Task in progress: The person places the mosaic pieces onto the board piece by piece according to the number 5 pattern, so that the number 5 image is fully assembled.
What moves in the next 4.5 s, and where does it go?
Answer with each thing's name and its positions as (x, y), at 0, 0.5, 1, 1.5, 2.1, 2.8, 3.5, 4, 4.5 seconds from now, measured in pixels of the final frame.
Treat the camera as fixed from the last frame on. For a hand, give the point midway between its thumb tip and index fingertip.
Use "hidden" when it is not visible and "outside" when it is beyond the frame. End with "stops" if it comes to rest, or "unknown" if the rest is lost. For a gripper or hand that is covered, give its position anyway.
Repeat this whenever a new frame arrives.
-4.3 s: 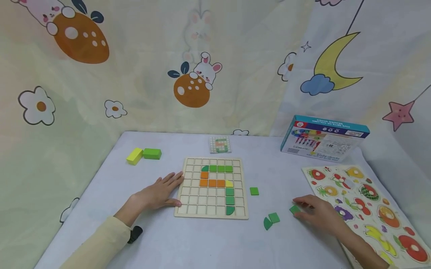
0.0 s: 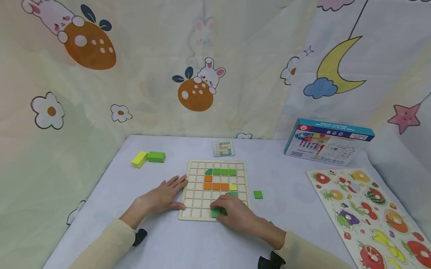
green quarter-circle tile: (271, 227) (271, 227) (271, 227) (269, 220) (210, 209) (206, 212) stops
lime green square tile: (258, 194) (258, 194) (258, 194) (258, 194) (258, 194) (258, 194) (258, 194) (245, 191) (208, 202)
right hand: (215, 215) (222, 210) (271, 223) (266, 220) (209, 210) (204, 212) (259, 192) (245, 187) (206, 198)

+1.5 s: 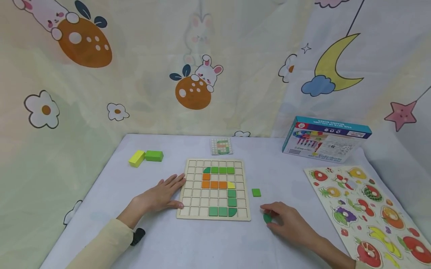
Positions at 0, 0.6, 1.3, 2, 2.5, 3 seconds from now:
green quarter-circle tile: (267, 218) (208, 208) (204, 210) stops
lime green square tile: (257, 192) (257, 192) (257, 192) (257, 192) (244, 189) (207, 200)
right hand: (264, 218) (207, 209) (203, 211) (258, 190) (244, 186) (205, 197)

